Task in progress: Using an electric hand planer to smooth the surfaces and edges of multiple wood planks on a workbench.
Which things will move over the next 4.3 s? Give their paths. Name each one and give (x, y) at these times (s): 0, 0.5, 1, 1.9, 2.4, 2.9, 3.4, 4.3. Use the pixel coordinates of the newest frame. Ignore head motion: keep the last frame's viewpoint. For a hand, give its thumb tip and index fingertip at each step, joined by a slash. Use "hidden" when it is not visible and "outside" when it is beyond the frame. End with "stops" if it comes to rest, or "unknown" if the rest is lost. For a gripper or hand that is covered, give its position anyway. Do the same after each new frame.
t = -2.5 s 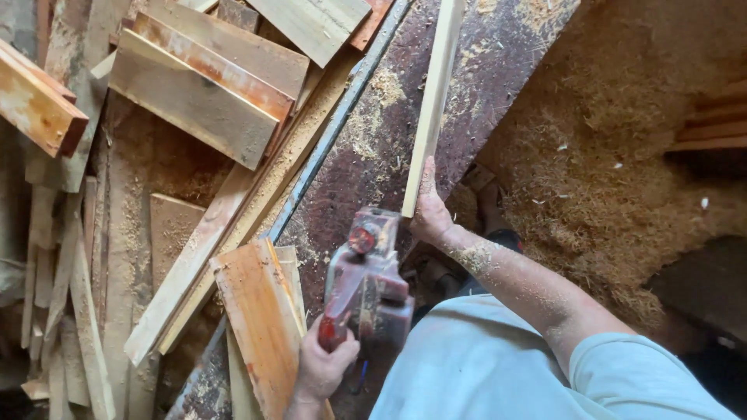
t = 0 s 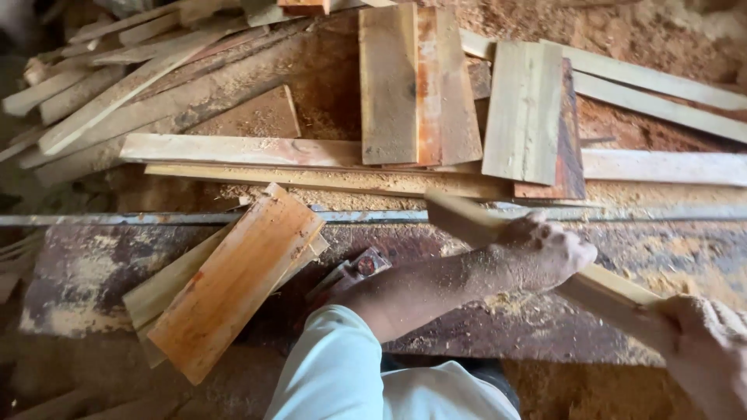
red electric hand planer: (353, 273) (353, 273) (353, 273) (353, 273) (353, 273) (353, 273) (344, 299) (404, 369)
tan-brown wood plank: (560, 266) (420, 131) (339, 107) stops
orange-red wood plank: (236, 282) (238, 272) (241, 284) (240, 286) (293, 228) (505, 310) (545, 311) (538, 325)
left hand: (500, 247)/(534, 220) (259, 269)/(248, 257) (221, 327)/(207, 329) (149, 354)/(169, 357) (205, 370)/(193, 333) (402, 361)/(414, 349) (325, 312)/(313, 277) (370, 409)/(370, 395)
right hand: (661, 326)/(651, 320) (459, 132)/(450, 158) (367, 149)/(383, 125) (215, 338)/(237, 328) (286, 281)/(294, 266) (408, 365)/(451, 343) (418, 354)/(490, 351) (487, 360)/(464, 321)

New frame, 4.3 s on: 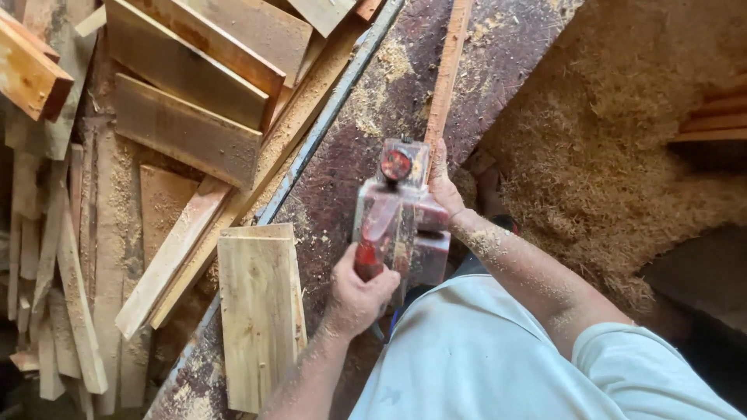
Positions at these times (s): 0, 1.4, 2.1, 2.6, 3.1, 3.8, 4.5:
red electric hand planer: (397, 228) outside (418, 200) (414, 203) (446, 66) outside (346, 187)
orange-red wood plank: (447, 76) (435, 99) (447, 73) (443, 74) (439, 61) (462, 100) (482, 63)
left hand: (394, 278)/(383, 271) outside (400, 218)/(413, 234) (396, 227)/(408, 244) (438, 30)/(451, 66) outside (337, 214)/(322, 209)
right hand: (418, 145)/(389, 144) (441, 145)/(439, 127) (448, 155)/(414, 150) (438, 153)/(397, 163) (425, 175)/(422, 158) (433, 206)/(460, 154) (468, 165)/(462, 147)

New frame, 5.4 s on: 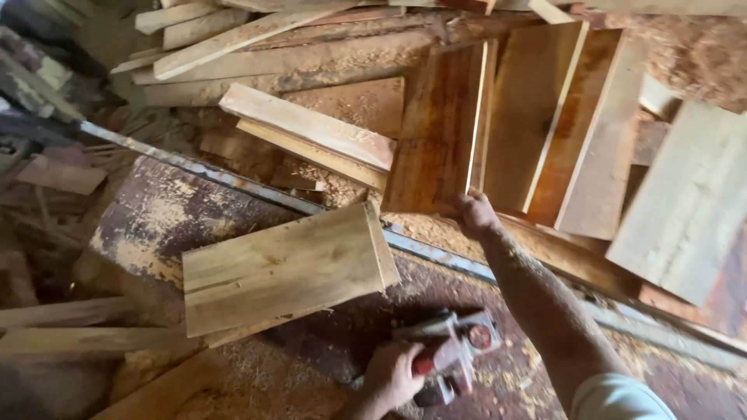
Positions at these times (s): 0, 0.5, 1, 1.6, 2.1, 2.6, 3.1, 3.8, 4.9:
red electric hand planer: (449, 356) (449, 351) (436, 351) (436, 351) (436, 351) (436, 351) (439, 346) outside outside
pale plank with dark streak: (280, 271) (280, 271) (297, 260) (286, 310) (446, 361) outside outside outside outside
left hand: (424, 367)/(426, 359) (386, 363)/(383, 334) (208, 306)/(184, 310) outside/(214, 397) outside/(303, 410) outside (431, 396)/(434, 366) outside outside
right hand: (442, 204)/(441, 200) (454, 266)/(467, 243) outside/(329, 404) (312, 320)/(316, 333) outside outside outside outside outside

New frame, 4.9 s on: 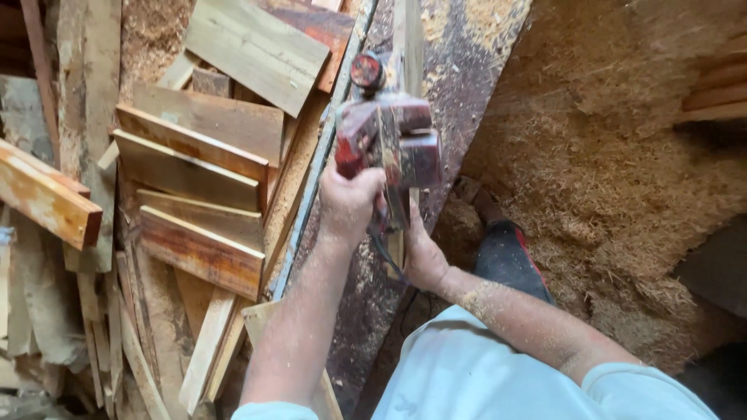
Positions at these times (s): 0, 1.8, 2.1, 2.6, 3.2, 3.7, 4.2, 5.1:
red electric hand planer: (385, 140) (384, 305) (385, 262) (389, 56) (325, 157) (344, 280) (348, 278) (346, 284)
pale plank with dark streak: (409, 82) (395, 165) (400, 146) (407, 146) (451, 130) (378, 204) (333, 216) (351, 175)
left hand: (380, 177)/(376, 172) (379, 378)/(371, 376) (381, 325)/(372, 323) (385, 76)/(386, 84) (313, 167)/(314, 162) (341, 328)/(337, 323) (340, 327)/(336, 322) (337, 323)/(332, 320)
right hand: (393, 227)/(385, 210) (400, 231)/(408, 202) (394, 244)/(368, 234) (384, 261)/(411, 205) (433, 265)/(444, 244) (411, 260)/(394, 249) (370, 230)/(366, 223) (419, 243)/(410, 209)

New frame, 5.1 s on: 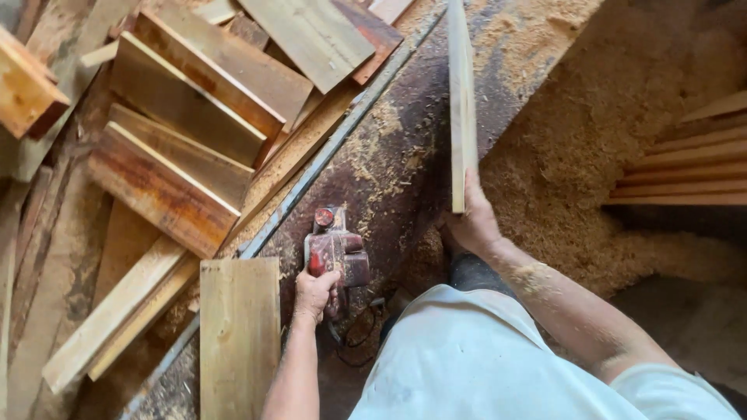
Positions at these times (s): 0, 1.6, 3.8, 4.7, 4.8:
red electric hand planer: (334, 254) (451, 14) (319, 256) (321, 267) (321, 267)
pale plank with dark streak: (462, 103) (466, 103) (146, 222) stops
pale yellow wood plank: (239, 341) (239, 341) (239, 341) (256, 333) (253, 336)
left hand: (336, 275)/(331, 272) (465, 14)/(465, 12) (300, 277)/(295, 274) outside outside
right hand: (456, 203)/(468, 165) (467, 170)/(447, 171) (194, 212)/(199, 204) (290, 318)/(284, 313) (281, 362)/(278, 352)

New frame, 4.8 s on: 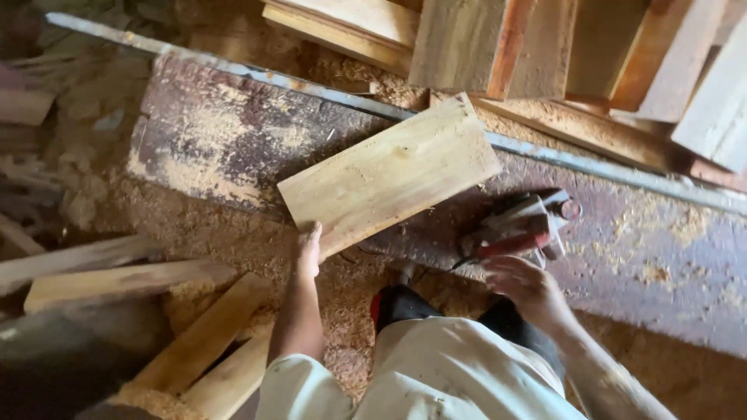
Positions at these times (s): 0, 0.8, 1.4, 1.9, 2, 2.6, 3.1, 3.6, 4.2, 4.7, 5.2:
red electric hand planer: (522, 230) (522, 230) (522, 230) (520, 232) (512, 224) (537, 246) (560, 320) (579, 319) outside outside (711, 332)
pale yellow wood plank: (390, 176) (732, 316) outside outside outside outside outside outside outside outside outside
left hand: (318, 219)/(302, 234) (441, 331)/(437, 292) (581, 336)/(595, 321) (544, 269)/(560, 249) (518, 258)/(523, 226) (599, 293)/(590, 283) (599, 393)/(600, 379) (627, 397)/(630, 388) outside outside outside
right hand: (493, 274)/(487, 258) (635, 249)/(593, 230) (627, 348)/(660, 326) (602, 333)/(662, 349) (601, 333)/(660, 349) (583, 321)/(652, 336) (589, 322)/(659, 344) (728, 390)/(694, 338) (606, 332)/(674, 353) (616, 340)/(674, 354) (605, 332)/(653, 341)

